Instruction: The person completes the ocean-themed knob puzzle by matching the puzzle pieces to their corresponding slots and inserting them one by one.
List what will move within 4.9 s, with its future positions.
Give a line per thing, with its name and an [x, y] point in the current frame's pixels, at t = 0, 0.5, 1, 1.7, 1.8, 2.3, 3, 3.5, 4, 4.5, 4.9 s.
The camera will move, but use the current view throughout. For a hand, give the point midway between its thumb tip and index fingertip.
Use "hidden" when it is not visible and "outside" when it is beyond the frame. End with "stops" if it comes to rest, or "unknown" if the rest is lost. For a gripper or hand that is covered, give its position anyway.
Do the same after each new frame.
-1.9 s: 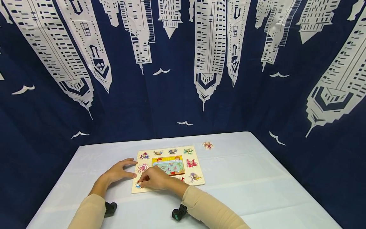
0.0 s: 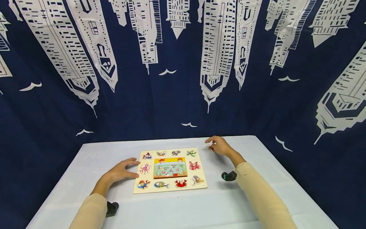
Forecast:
red octopus puzzle piece: [212, 148] [212, 148] [212, 148] [210, 149] [210, 148] [207, 146] [198, 147] [191, 151] [181, 154] [173, 156] [167, 157]
right hand: [213, 144] [216, 147] [215, 147] [214, 146] [214, 146] [209, 144] [200, 147] [192, 151] [183, 153] [174, 156] [170, 157]

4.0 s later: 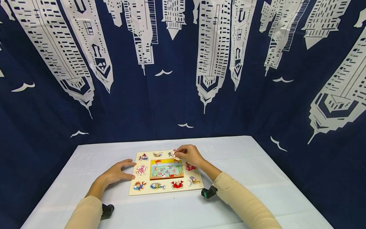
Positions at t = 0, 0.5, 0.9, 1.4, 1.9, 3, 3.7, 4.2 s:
red octopus puzzle piece: [177, 155] [169, 157] [164, 158] [159, 160] [151, 163] [140, 170] stops
right hand: [179, 154] [170, 156] [166, 158] [161, 159] [153, 162] [143, 169] stops

